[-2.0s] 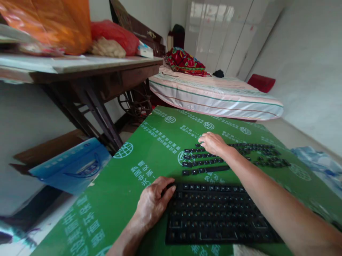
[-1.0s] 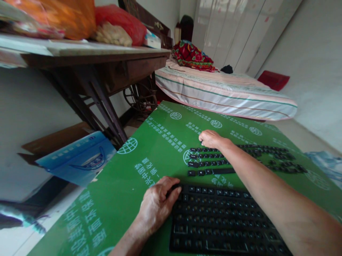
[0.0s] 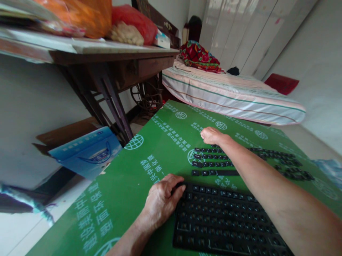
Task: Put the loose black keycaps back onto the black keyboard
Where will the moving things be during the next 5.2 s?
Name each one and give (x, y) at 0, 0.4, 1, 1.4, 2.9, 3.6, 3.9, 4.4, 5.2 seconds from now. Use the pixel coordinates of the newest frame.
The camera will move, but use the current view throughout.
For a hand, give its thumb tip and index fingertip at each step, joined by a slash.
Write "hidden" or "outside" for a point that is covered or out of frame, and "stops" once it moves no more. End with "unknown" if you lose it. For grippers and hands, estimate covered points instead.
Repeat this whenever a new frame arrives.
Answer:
black keycap: hidden hidden (196, 196) (195, 205) (194, 199) (203, 192) (204, 194) (199, 197) (199, 196)
left hand: (183, 186)/(185, 183) (182, 185)/(185, 183) (192, 201)/(193, 188) (197, 213)/(194, 209) (192, 204)/(191, 200) (192, 199)/(193, 196) (184, 186)/(183, 187) (185, 188)/(186, 189) (189, 192)/(189, 193)
right hand: (208, 142)/(204, 142) (202, 139)/(200, 139) (198, 200)/(197, 193) (199, 206)/(195, 197) (193, 208)/(192, 196) (204, 196)/(202, 192) (205, 196)/(202, 192) (201, 199)/(198, 195) (201, 199)/(198, 196)

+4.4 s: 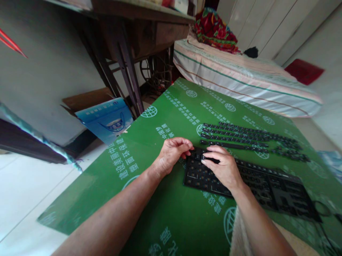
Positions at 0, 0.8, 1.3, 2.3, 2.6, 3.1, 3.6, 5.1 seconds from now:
left hand: (194, 145)/(193, 148) (196, 149)/(196, 151) (200, 158)/(205, 154) (195, 161)/(206, 161) (196, 161)/(206, 162) (199, 161)/(207, 161) (198, 159)/(208, 159) (200, 161)/(207, 162)

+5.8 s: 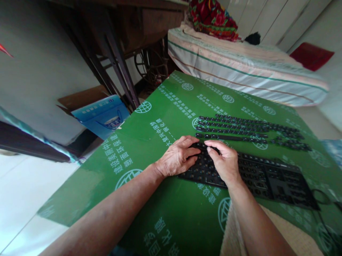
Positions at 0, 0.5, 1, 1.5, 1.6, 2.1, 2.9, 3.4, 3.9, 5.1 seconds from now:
black keycap: (217, 115) (217, 115) (217, 115) (217, 115) (217, 115) (215, 115) (213, 111) (212, 153) (199, 161) (209, 150)
left hand: (197, 158)/(201, 154) (197, 157)/(202, 151) (196, 156)/(201, 150) (192, 155)/(199, 149) (192, 155)/(199, 149) (192, 155)/(199, 149) (193, 155)/(199, 149) (197, 152)/(201, 147) (202, 159)/(202, 150) (191, 143)/(194, 142)
right hand: (210, 147)/(205, 144) (209, 146)/(204, 143) (214, 140)/(211, 137) (221, 114)/(219, 114) (219, 115)/(217, 114) (214, 116)/(212, 115) (212, 116)/(211, 112) (210, 157)/(210, 154) (198, 163)/(196, 162) (211, 153)/(210, 150)

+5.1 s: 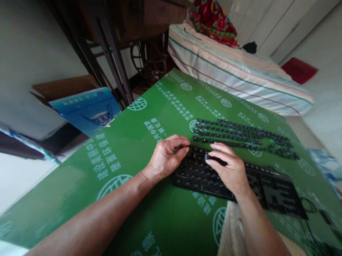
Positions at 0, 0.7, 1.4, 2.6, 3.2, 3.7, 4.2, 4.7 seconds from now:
black keycap: (207, 156) (201, 157) (202, 157) (200, 160) hidden hidden hidden hidden
left hand: (189, 148)/(192, 147) (186, 149)/(191, 148) (187, 151)/(192, 150) (189, 156)/(195, 157) (197, 166)/(204, 164) (196, 165)/(205, 163) (198, 165)/(201, 164) (197, 163)/(202, 157)
right hand: (209, 159)/(208, 156) (203, 159)/(201, 156) (202, 159)/(201, 157) (203, 161)/(201, 158) (203, 160)/(200, 158) (203, 159)/(199, 157) (204, 159)/(199, 158) (213, 153)/(208, 150)

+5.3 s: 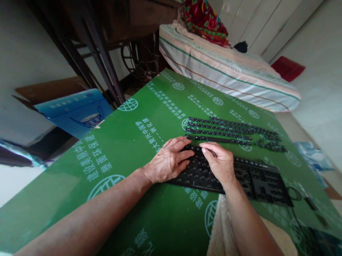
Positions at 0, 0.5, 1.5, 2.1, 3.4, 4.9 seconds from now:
black keycap: (211, 117) (211, 117) (211, 117) (211, 117) (209, 116) (196, 155)
left hand: (188, 161)/(194, 155) (186, 158)/(191, 148) (186, 161)/(193, 155) (184, 161)/(192, 155) (181, 163)/(191, 154) (187, 164)/(194, 157)
right hand: (205, 149)/(200, 147) (205, 149)/(200, 146) (203, 147)/(197, 146) (210, 139)/(204, 136) (208, 119)/(205, 117) (197, 158)/(193, 155)

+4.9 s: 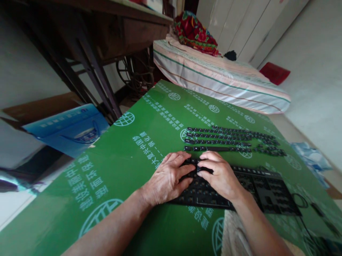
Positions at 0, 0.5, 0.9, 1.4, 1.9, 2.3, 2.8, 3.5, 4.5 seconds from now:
left hand: (190, 179)/(196, 170) (192, 180)/(199, 171) (193, 181)/(200, 171) (193, 180)/(199, 171) (195, 182)/(203, 170) (196, 180)/(202, 170) (197, 180)/(201, 171) (196, 179)/(201, 170) (194, 177)/(199, 162)
right hand: (199, 171)/(196, 169) (200, 171)/(196, 169) (200, 171)/(196, 168) (200, 171)/(198, 169) (201, 169)/(198, 169) (201, 170)/(198, 169) (204, 170)/(199, 166) (209, 163)/(205, 163) (211, 161)/(209, 159)

